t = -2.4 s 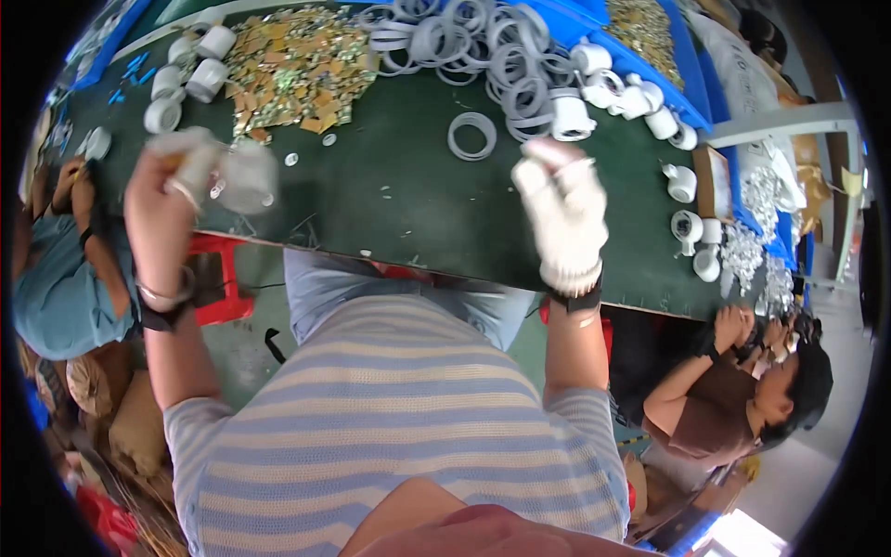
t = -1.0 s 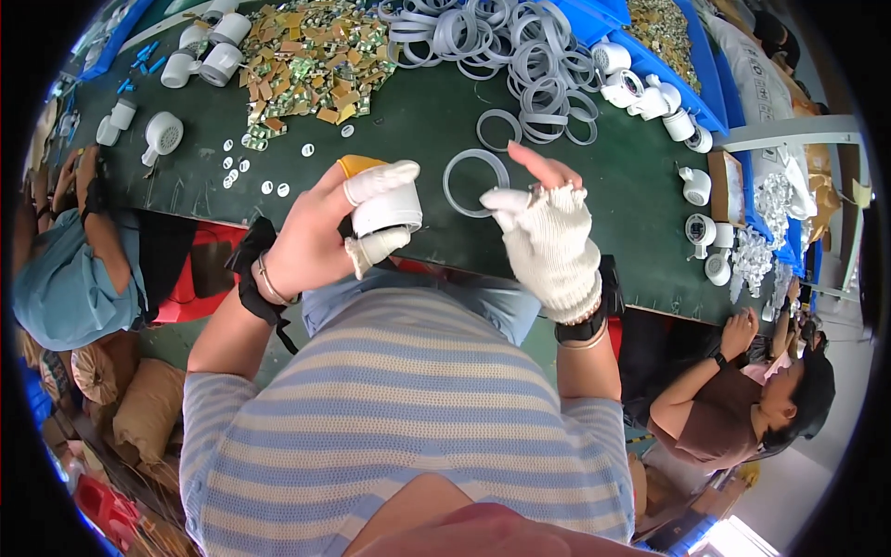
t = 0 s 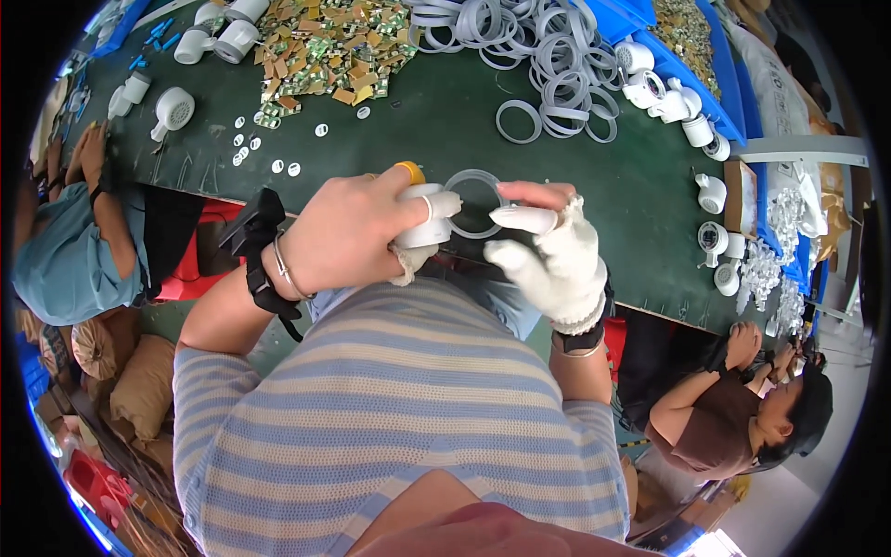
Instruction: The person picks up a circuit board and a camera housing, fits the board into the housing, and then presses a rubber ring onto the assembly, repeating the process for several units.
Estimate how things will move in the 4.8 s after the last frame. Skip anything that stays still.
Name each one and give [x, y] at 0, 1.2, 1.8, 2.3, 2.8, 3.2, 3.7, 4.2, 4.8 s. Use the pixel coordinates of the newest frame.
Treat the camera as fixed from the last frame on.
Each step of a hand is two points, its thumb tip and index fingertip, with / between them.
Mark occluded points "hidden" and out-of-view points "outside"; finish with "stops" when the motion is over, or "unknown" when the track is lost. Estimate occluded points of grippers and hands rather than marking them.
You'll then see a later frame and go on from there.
white camera housing: [422, 216] [451, 199] [464, 231] [531, 192] [488, 213] [499, 237] [499, 231] [352, 139] [198, 65]
gray rubber ring: [473, 203] [461, 227] hidden hidden [498, 189] hidden hidden hidden hidden
small circuit board: hidden hidden hidden hidden [446, 184] [463, 223] [458, 232] hidden hidden
left hand: [417, 247]/[458, 209] [454, 275]/[442, 148] [465, 285]/[495, 214] [331, 99]/[338, 83] [431, 179]/[442, 164] [449, 231]/[455, 205] [445, 247]/[452, 225] [442, 253]/[446, 236] [321, 126]/[304, 60]
right hand: [492, 245]/[500, 226] [488, 248]/[499, 220] [452, 236]/[466, 196] [527, 186]/[541, 174] [513, 220]/[513, 211] [487, 235]/[489, 226] [480, 249]/[484, 237] [468, 258]/[474, 245] [642, 86]/[667, 76]

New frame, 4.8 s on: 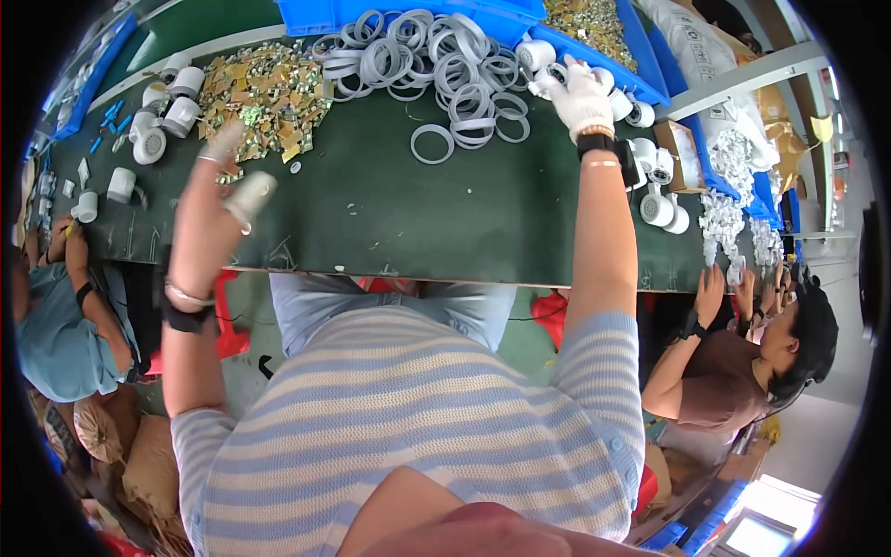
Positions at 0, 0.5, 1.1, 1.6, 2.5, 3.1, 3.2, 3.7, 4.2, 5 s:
white camera housing: [551, 81] [442, 188] [449, 157] [372, 225] [345, 241] [367, 217] [368, 216] [381, 241] [412, 228] [445, 201]
gray rubber ring: hidden hidden hidden [405, 152] [391, 222] [382, 244] [380, 243] [396, 250] [430, 241] [455, 190]
left hand: [261, 186]/[238, 131] [363, 230]/[380, 198] [335, 157]/[356, 145] [377, 222]/[391, 200] [349, 277]/[375, 228] [381, 284]/[363, 181] [384, 285]/[364, 181] [408, 289]/[404, 215] [387, 260]/[375, 191] [290, 152]/[286, 142]
right hand: [547, 79]/[571, 62] [440, 230]/[460, 160] [439, 177]/[471, 131] [407, 227]/[413, 168] [424, 256]/[414, 245] [427, 255]/[418, 227] [426, 254]/[417, 227] [398, 245]/[403, 197] [417, 207]/[427, 211] [444, 231]/[443, 227]

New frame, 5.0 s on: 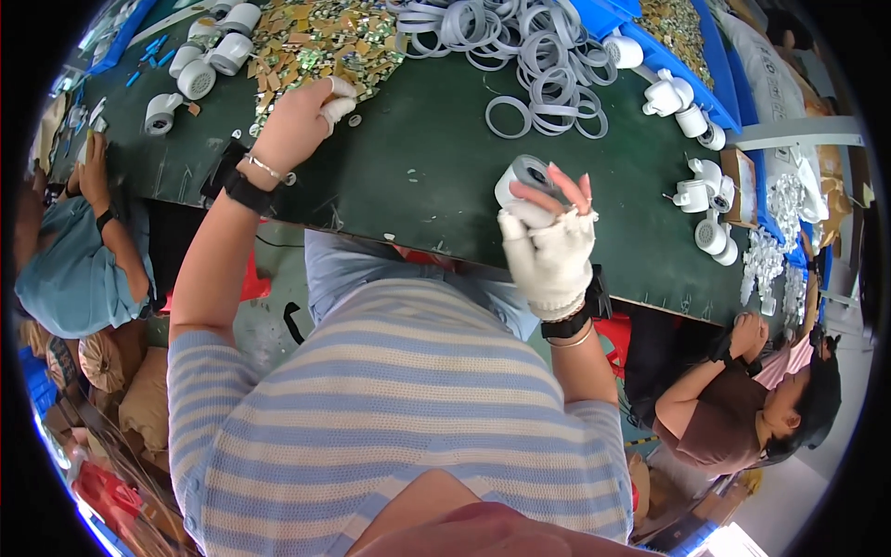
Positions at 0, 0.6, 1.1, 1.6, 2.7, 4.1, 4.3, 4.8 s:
white camera housing: [526, 191] [481, 226] [497, 233] [479, 222] [162, 113] stops
white camera housing: hidden hidden hidden hidden [462, 198] [414, 186] [436, 193] [440, 196]
gray rubber ring: [533, 178] hidden hidden [471, 207] hidden hidden hidden hidden
gray rubber ring: [508, 117] [508, 117] [508, 117] [508, 117] [508, 117] [497, 196] [449, 226] [448, 234]
small circuit board: hidden [442, 201] [453, 229] hidden hidden hidden hidden hidden
left hand: [349, 103]/[346, 92] [420, 197]/[434, 179] [440, 238]/[450, 216] [442, 246]/[449, 233] [423, 185]/[448, 160] [416, 229]/[424, 153] [425, 249]/[431, 147] [445, 277]/[424, 147]
right hand: [508, 218]/[509, 214] [469, 220]/[473, 217] [476, 239]/[478, 231] [467, 243]/[476, 233] [467, 214]/[488, 160] [500, 241]/[495, 225] [475, 253]/[476, 201] [470, 254]/[476, 207]

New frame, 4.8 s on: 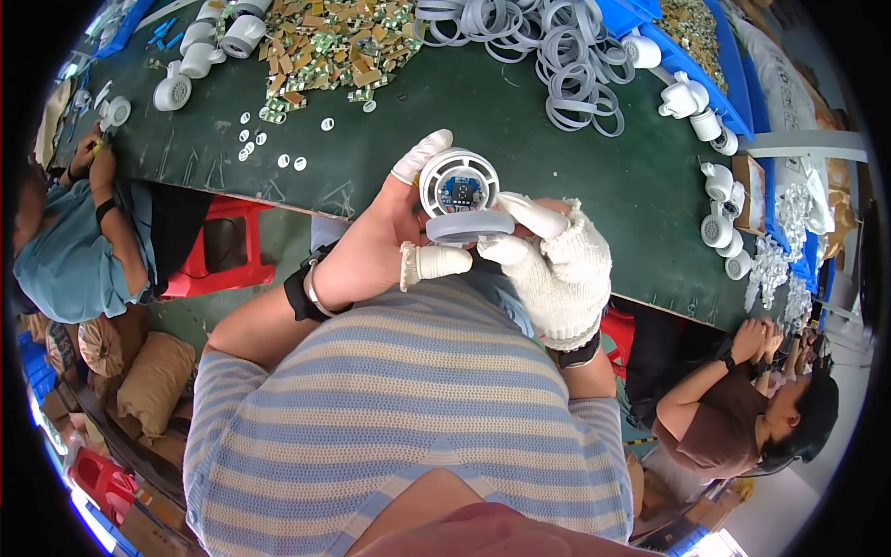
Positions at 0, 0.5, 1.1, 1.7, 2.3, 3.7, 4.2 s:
white camera housing: [459, 187] [473, 219] [540, 177] [515, 173] [490, 219] [478, 216] [238, 128]
gray rubber ring: [469, 226] [476, 234] [548, 176] [529, 152] [486, 196] [468, 204] hidden
small circuit board: hidden hidden hidden [416, 144] [457, 213] hidden hidden
left hand: [461, 270]/[445, 135] [472, 275]/[490, 188] [358, 104]/[352, 92] [409, 151]/[410, 132] [444, 222]/[448, 198] [447, 244]/[450, 227] [208, 98]/[200, 79]
right hand: [489, 247]/[499, 200] [449, 240]/[473, 169] [541, 134]/[559, 129] [522, 196]/[524, 188] [487, 233]/[489, 221] [471, 247]/[480, 234] [498, 214]/[500, 181]

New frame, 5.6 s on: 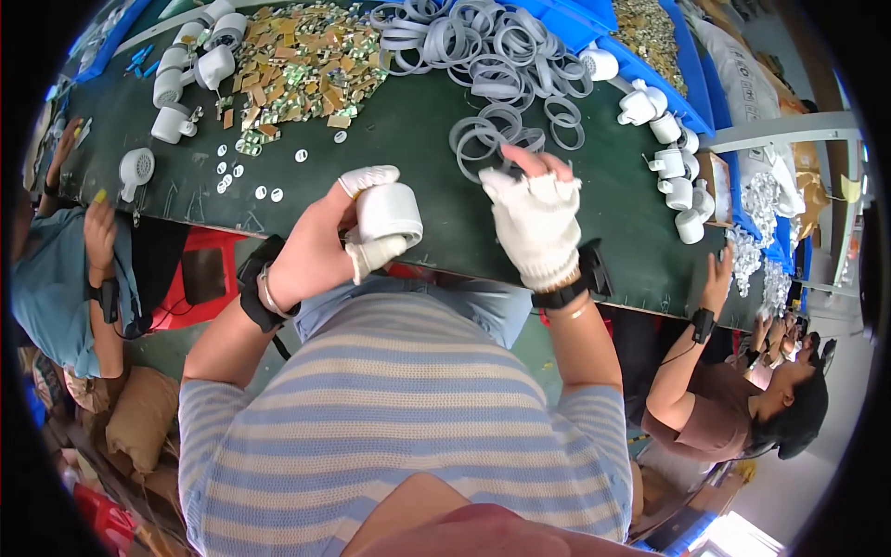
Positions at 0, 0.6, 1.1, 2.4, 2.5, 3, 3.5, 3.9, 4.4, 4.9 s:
white camera housing: [388, 216] [409, 234] [435, 198] [428, 201] [428, 201] [432, 204] [445, 243] [519, 203] [514, 187] [453, 227]
gray rubber ring: [480, 153] [445, 228] [441, 230] [436, 226] [434, 231] [444, 234] [499, 210] [527, 198] [519, 176] [450, 201]
left hand: [394, 242]/[388, 171] [393, 267]/[432, 219] [409, 253]/[421, 164] [432, 260]/[415, 161] [431, 262]/[414, 161] [434, 275]/[417, 165] [443, 297]/[456, 215] [358, 136]/[342, 116] [325, 140]/[328, 131] [340, 138]/[342, 126]
right hand: [498, 189]/[490, 181] [467, 264]/[465, 245] [476, 251]/[473, 226] [457, 248]/[470, 201] [454, 259]/[464, 214] [467, 260]/[473, 222] [428, 242]/[442, 202] [504, 163]/[529, 172] [488, 216]/[490, 208] [471, 224]/[472, 221]

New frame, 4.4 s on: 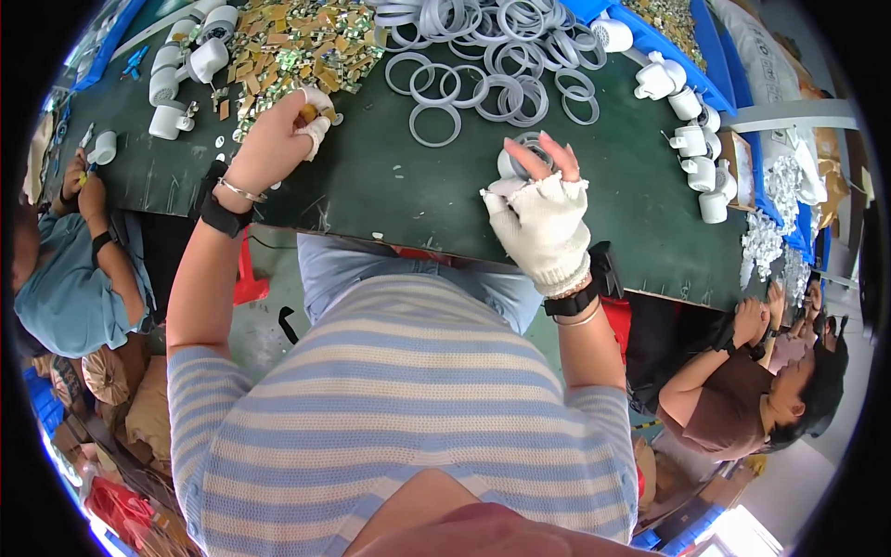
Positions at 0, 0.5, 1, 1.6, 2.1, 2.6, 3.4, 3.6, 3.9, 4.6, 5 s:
white camera housing: [521, 167] [449, 213] [474, 231] [481, 233] [479, 231] [307, 106] [209, 49] stops
white camera housing: hidden hidden hidden hidden hidden hidden hidden [670, 139] [574, 161] [396, 223] [393, 193]
gray rubber ring: [529, 155] [453, 183] hidden hidden hidden hidden hidden hidden hidden hidden hidden
gray rubber ring: [434, 124] [434, 124] [434, 124] [434, 124] [434, 124] [434, 124] [434, 124] [434, 124] [434, 124] [448, 175] [461, 224]
left hand: [324, 123]/[328, 114] [338, 121]/[341, 108] [424, 220]/[432, 203] [428, 244]/[433, 222] [429, 244]/[432, 223] [426, 247]/[432, 232] [190, 81]/[173, 60] [270, 111]/[255, 69] [401, 206]/[408, 145] [390, 253]/[424, 192] [389, 206]/[407, 144]
right hand: [497, 197]/[498, 189] [475, 207]/[477, 203] [463, 236]/[467, 228] [460, 243]/[467, 232] [459, 244]/[462, 237] [448, 243]/[451, 234] [685, 127]/[703, 130] [653, 140]/[669, 139] [546, 182]/[596, 133] [446, 223]/[445, 206] [477, 270]/[467, 253]

